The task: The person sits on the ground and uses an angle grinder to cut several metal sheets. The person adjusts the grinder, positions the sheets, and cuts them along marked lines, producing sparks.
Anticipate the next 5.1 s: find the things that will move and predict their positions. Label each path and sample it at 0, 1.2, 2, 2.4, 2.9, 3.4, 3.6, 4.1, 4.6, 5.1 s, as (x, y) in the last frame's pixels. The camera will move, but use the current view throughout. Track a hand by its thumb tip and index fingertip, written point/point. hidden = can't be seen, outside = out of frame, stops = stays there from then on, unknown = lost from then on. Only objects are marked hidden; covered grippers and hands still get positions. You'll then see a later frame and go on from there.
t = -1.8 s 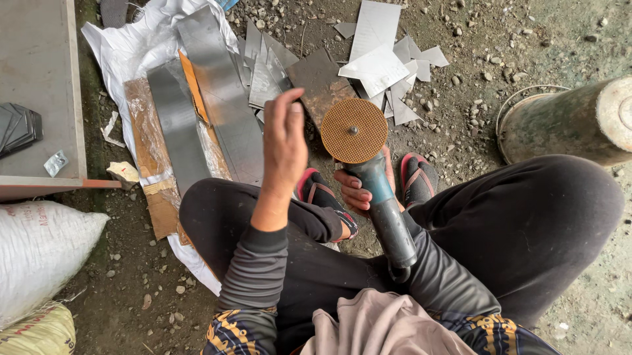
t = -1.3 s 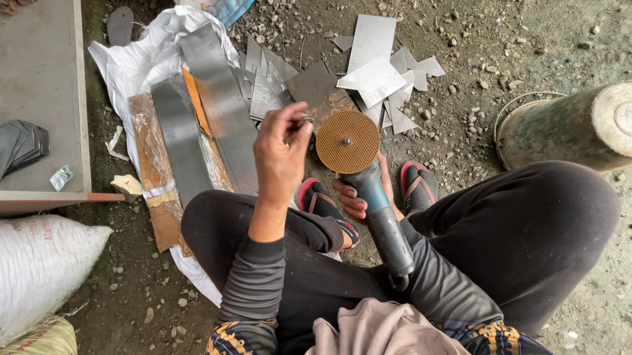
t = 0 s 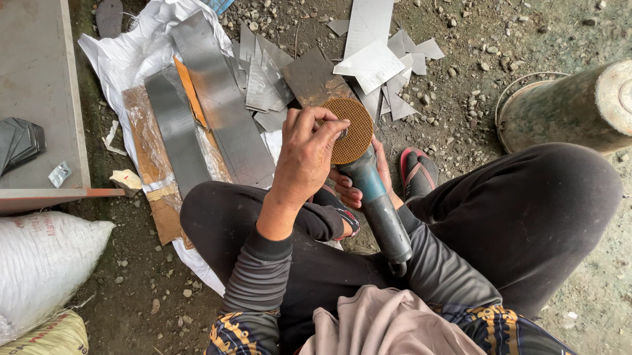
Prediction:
teal and black angle grinder: (372, 192) (375, 193) (374, 194) (374, 194) (372, 193) (370, 194) (370, 194) (368, 188) (357, 176) (354, 182)
orange cutting disc: (343, 131) (344, 130) (344, 130) (343, 132) (340, 132) (335, 135) (336, 135) (334, 131) (326, 125) (325, 134)
left hand: (342, 135)/(348, 121) (343, 134)/(332, 115) (336, 144)/(334, 114) (334, 148)/(343, 123) (346, 143)/(326, 119) (343, 146)/(323, 123) (321, 153)/(346, 130) (331, 136)/(315, 121) (313, 123)/(320, 112) (318, 128)/(327, 109)
right hand: (376, 134)/(334, 160) (378, 135)/(339, 152) (380, 134)/(337, 150) (379, 134)/(335, 149) (378, 134)/(337, 153) (376, 135)/(337, 155) (376, 134)/(335, 157) (378, 130)/(337, 164) (383, 123)/(345, 130) (373, 130)/(344, 135)

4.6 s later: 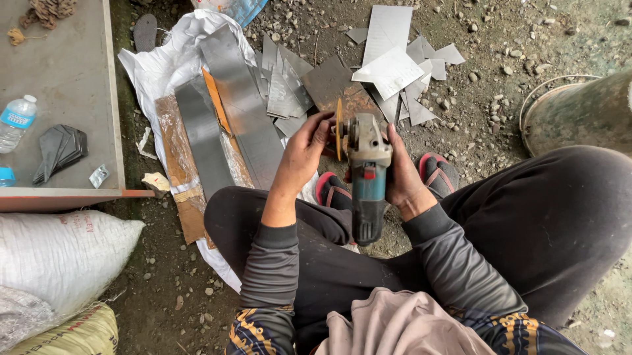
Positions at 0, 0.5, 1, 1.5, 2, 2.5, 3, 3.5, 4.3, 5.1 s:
teal and black angle grinder: (368, 179) (366, 186) (367, 188) (368, 188) (365, 188) (363, 188) (362, 189) (361, 190) (364, 188) (629, 9)
orange cutting disc: (339, 129) (338, 138) (338, 141) (336, 141) (335, 142) (331, 143) (329, 144) (326, 147) (331, 144) outside
left hand: (326, 128)/(333, 117) (330, 133)/(340, 114) (333, 137)/(337, 112) (330, 174)/(332, 112) (327, 184)/(325, 111) (313, 169)/(318, 106) (305, 146)/(324, 113) (317, 156)/(330, 115) (335, 156)/(331, 118) (254, 127)/(231, 89)
right hand: (395, 127)/(358, 134) (385, 134)/(356, 140) (383, 133)/(353, 142) (383, 136)/(356, 141) (382, 138)/(359, 140) (378, 139)/(355, 143) (374, 136)/(353, 142) (371, 138)/(349, 144) (387, 141)/(345, 158) (538, 48)/(595, 2)

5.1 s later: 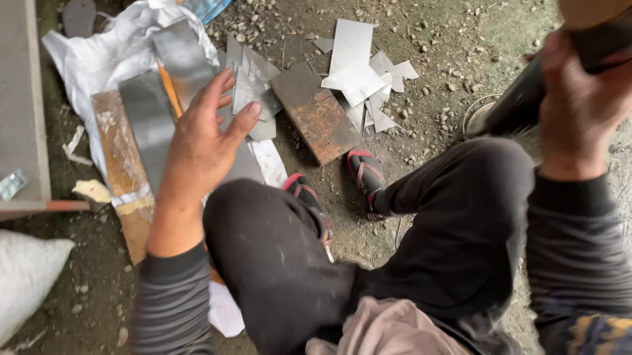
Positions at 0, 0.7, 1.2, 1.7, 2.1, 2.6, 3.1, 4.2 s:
teal and black angle grinder: (597, 35) (414, 110) (411, 108) (403, 120) (399, 133) (402, 140) (408, 139) (400, 135)
orange cutting disc: (592, 8) (388, 86) (390, 90) (384, 105) (384, 120) (385, 128) (394, 124) (375, 130)
small metal lock nut: hidden (386, 88) (387, 91) (382, 106) (382, 122) (383, 129) (392, 126) (373, 131)
notched silver metal sheet: (354, 82) (350, 85) (330, 89) (318, 95) (325, 96) (324, 98) (326, 89) (328, 96)
left hand: (258, 109)/(229, 67) (326, 81)/(324, 83) (319, 91)/(321, 93) (322, 118)/(322, 118) (326, 113)/(328, 119) (327, 115)/(329, 119) (334, 109)/(329, 104) (334, 120)/(334, 106)
right hand: (523, 59)/(570, 26) (401, 116)/(410, 98) (400, 110)/(408, 94) (396, 127)/(396, 125) (400, 128)/(396, 134) (414, 126)/(400, 140) (420, 123)/(403, 139) (397, 120)/(410, 133)

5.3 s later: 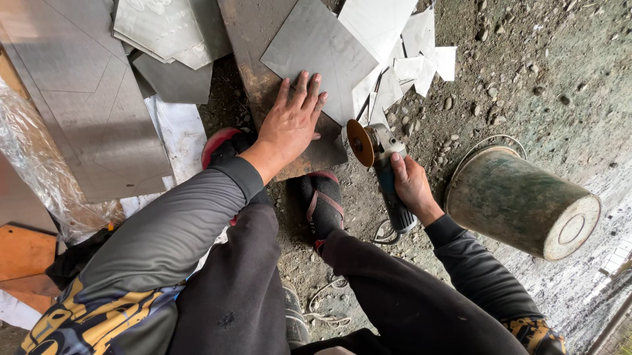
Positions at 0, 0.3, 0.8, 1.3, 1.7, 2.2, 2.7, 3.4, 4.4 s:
teal and black angle grinder: (388, 173) (388, 172) (390, 168) (390, 163) (387, 162) (387, 165) (388, 164) (387, 161) (384, 155)
orange cutting disc: (359, 143) (360, 142) (361, 140) (362, 132) (360, 131) (359, 134) (359, 135) (358, 130) (356, 125)
small metal lock nut: (357, 144) (357, 144) (359, 141) (359, 133) (356, 132) (357, 135) (356, 135) (355, 131) (353, 126)
right hand: (396, 156)/(395, 173) (396, 155)/(392, 170) (396, 154)/(398, 169) (396, 146)/(396, 162) (396, 143)/(397, 162) (394, 147)/(396, 165) (393, 146)/(396, 165) (394, 143)/(395, 165) (391, 138)/(391, 157)

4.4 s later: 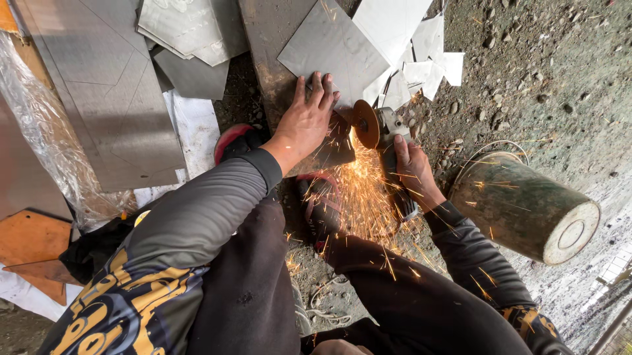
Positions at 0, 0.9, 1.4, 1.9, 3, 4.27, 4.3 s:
teal and black angle grinder: (392, 156) (391, 151) (392, 148) (390, 151) (391, 138) (388, 133) (389, 132)
orange cutting disc: (365, 124) (365, 119) (365, 117) (362, 119) (364, 105) (362, 100) (362, 100)
small metal lock nut: (362, 125) (362, 120) (362, 118) (359, 120) (361, 106) (358, 101) (359, 101)
right hand: (400, 139)/(398, 158) (399, 132)/(398, 155) (399, 130)/(396, 152) (397, 132)/(394, 148) (398, 118)/(394, 146) (396, 114)/(392, 139) (396, 114)/(392, 139)

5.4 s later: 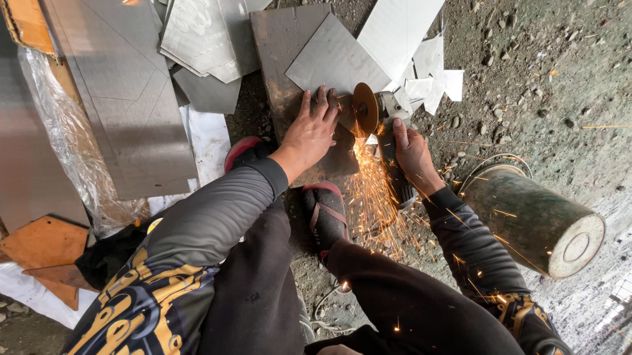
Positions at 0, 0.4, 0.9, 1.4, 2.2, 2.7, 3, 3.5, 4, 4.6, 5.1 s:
teal and black angle grinder: (389, 139) (390, 137) (389, 135) (387, 131) (387, 127) (387, 123) (387, 121) stops
orange cutting disc: (364, 108) (365, 106) (365, 103) (363, 99) (364, 94) (364, 90) (364, 88) (363, 87) (363, 84) stops
small metal lock nut: (362, 109) (362, 107) (362, 103) (361, 100) (361, 94) (361, 91) (361, 89) (360, 88) (361, 85) stops
right hand: (398, 122)/(392, 142) (398, 120)/(395, 141) (398, 117)/(392, 136) (397, 112)/(395, 133) (396, 108)/(392, 128) (398, 105)/(395, 129) (398, 103)/(389, 124) (397, 102)/(393, 129) (397, 97)/(394, 122) (393, 94)/(393, 120) (394, 95)/(389, 122)

